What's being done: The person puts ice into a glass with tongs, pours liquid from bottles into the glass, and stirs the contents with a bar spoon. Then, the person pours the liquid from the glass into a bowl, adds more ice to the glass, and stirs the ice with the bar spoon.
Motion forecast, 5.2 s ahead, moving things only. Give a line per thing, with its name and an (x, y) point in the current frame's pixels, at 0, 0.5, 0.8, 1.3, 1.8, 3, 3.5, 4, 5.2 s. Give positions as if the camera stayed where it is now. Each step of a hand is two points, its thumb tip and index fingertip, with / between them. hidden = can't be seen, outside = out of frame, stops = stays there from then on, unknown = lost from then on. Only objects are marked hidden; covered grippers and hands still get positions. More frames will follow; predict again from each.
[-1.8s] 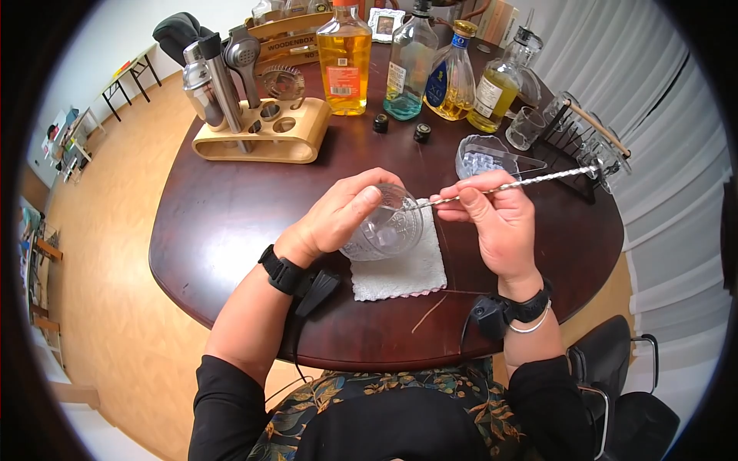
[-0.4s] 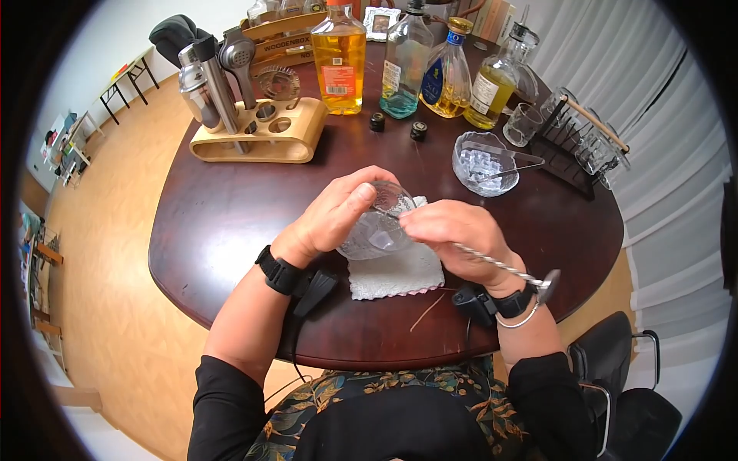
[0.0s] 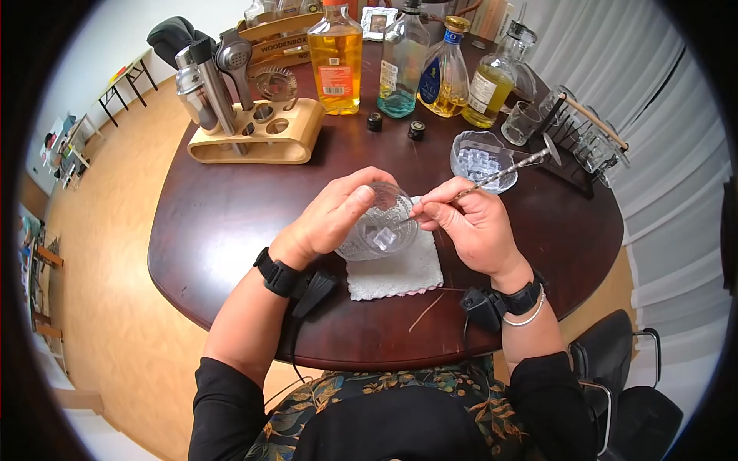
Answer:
twisted metal bar spoon: (457, 197) (460, 192) (476, 219) (460, 200) (469, 185) (472, 216) (455, 196) (467, 187) (459, 195)
right hand: (426, 207)/(421, 208) (446, 190)/(440, 185) (440, 220)/(442, 214) (430, 210)/(424, 208) (459, 183)/(454, 183) (435, 218)/(436, 212) (427, 204)/(423, 207) (450, 187)/(445, 184) (433, 199)/(427, 197)

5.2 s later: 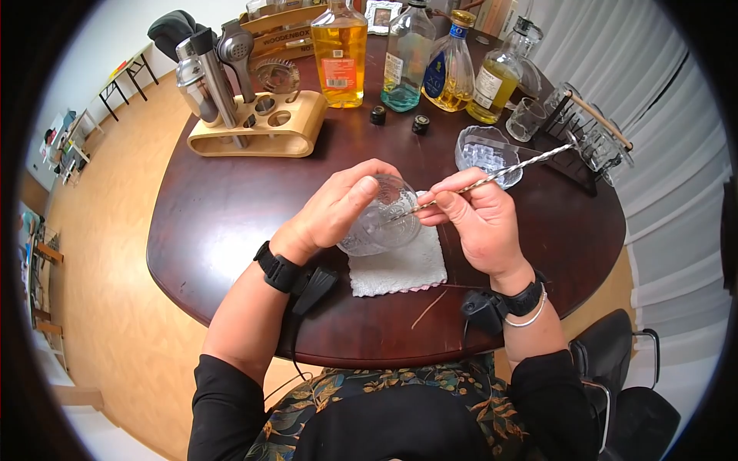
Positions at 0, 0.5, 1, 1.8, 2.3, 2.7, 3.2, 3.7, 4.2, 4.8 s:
twisted metal bar spoon: (467, 190) (486, 206) (458, 194) (455, 226) (468, 180) (456, 226) (459, 190) (483, 208) (464, 195) (486, 180)
right hand: (440, 194)/(434, 192) (452, 207)/(452, 200) (429, 203)/(421, 203) (422, 228)/(418, 219) (455, 180)/(446, 176) (427, 223)/(422, 217) (432, 198)/(426, 200) (444, 210)/(446, 205) (432, 205)/(426, 207) (467, 182)/(461, 175)

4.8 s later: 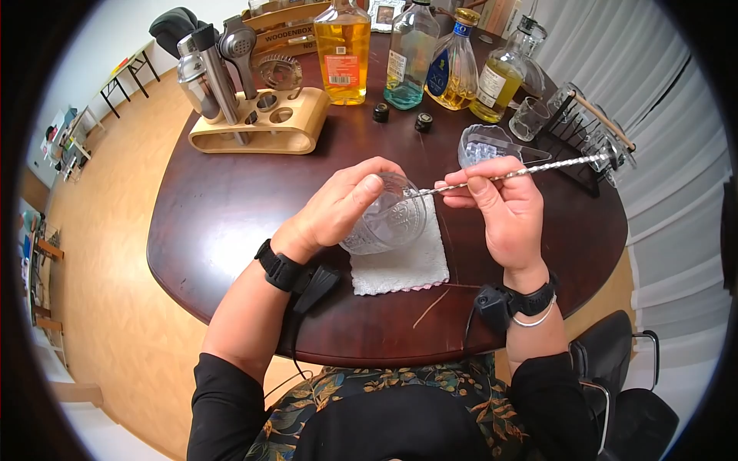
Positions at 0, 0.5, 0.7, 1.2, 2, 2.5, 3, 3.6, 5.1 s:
twisted metal bar spoon: (490, 179) (471, 198) (466, 195) (483, 213) (486, 195) (462, 220) (475, 182) (463, 212) (475, 182)
right hand: (472, 181)/(465, 173) (437, 210)/(433, 205) (434, 206)/(425, 208) (445, 212)/(446, 207) (454, 199)/(448, 200) (430, 222)/(427, 214) (454, 183)/(449, 180) (422, 219)/(417, 213) (464, 179)/(458, 176)

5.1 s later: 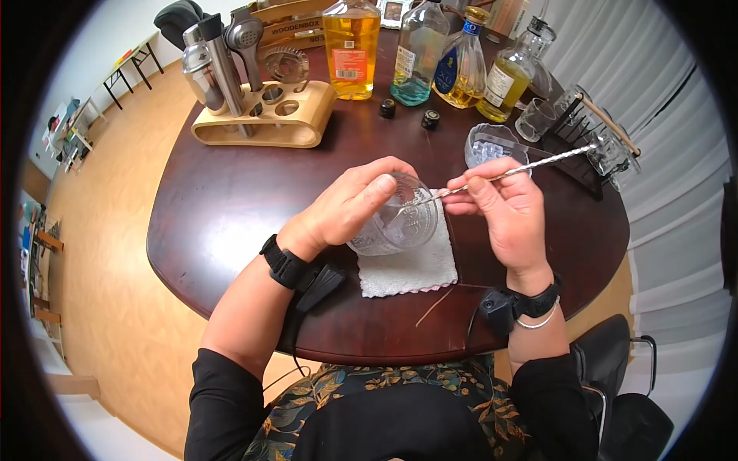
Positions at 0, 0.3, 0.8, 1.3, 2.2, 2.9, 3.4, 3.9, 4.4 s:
twisted metal bar spoon: (484, 181) (484, 225) (480, 187) (485, 225) (502, 186) (470, 192) (512, 200) (473, 191) (471, 223)
right hand: (473, 178)/(467, 175) (446, 224)/(444, 217) (453, 196)/(447, 196) (447, 223)/(444, 216) (473, 193)/(475, 183) (433, 203)/(427, 208) (473, 198)/(476, 192) (443, 199)/(436, 201) (437, 221)/(435, 212)

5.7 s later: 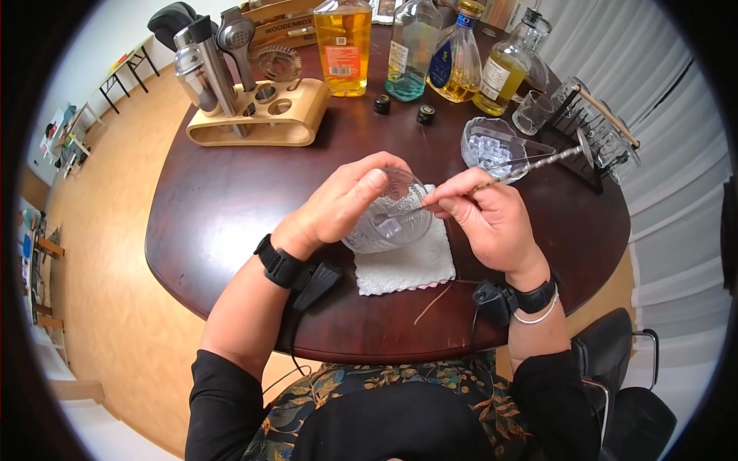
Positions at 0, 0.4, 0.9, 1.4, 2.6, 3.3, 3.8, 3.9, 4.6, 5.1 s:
clear textured mixing glass: (386, 213) (387, 213) (386, 213) (389, 214) (377, 208) (385, 163) (380, 158) (394, 167) (408, 225) (382, 205)
twisted metal bar spoon: (475, 189) (476, 176) (466, 211) (472, 180) (538, 140) (581, 141) (572, 143) (570, 143) (382, 37) (293, 86)
left hand: (388, 174)/(405, 176) (388, 174)/(407, 176) (386, 173)/(407, 175) (387, 174)/(407, 177) (366, 261)/(392, 157) (404, 213)/(380, 114) (397, 202)/(376, 110) (408, 218)/(387, 117) (398, 270)/(425, 183) (373, 253)/(402, 168)
right hand: (441, 202)/(435, 200) (455, 178)/(446, 179) (428, 215)/(424, 208) (445, 184)/(439, 182) (554, 135)/(546, 129) (566, 131)/(561, 126) (557, 132)/(553, 130) (559, 134)/(555, 131) (380, 39)/(377, 42) (313, 75)/(312, 78)

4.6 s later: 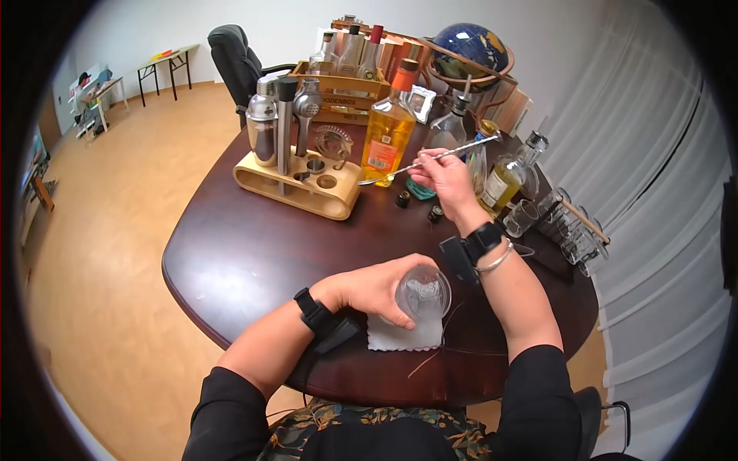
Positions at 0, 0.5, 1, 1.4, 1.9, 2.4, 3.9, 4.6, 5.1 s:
clear textured mixing glass: (422, 298) (406, 282) (412, 252) (427, 258) (433, 261) (450, 256) (443, 260) (439, 265) (456, 245)
twisted metal bar spoon: (431, 159) (350, 172) (293, 200) stops
left hand: (411, 329)/(438, 270) (395, 314)/(423, 257) (415, 285)/(413, 221) (385, 221)/(398, 203) (371, 208)/(380, 207) (383, 218)/(388, 217) (384, 221)/(387, 219) (382, 219)/(387, 218) (378, 214)/(383, 224)
right hand: (423, 154)/(420, 154) (364, 166)/(361, 166) (423, 304)/(438, 238) (441, 260)/(432, 233) (427, 276)/(450, 231) (459, 261)/(464, 231) (426, 285)/(472, 234) (421, 296)/(457, 227) (425, 268)/(478, 219)

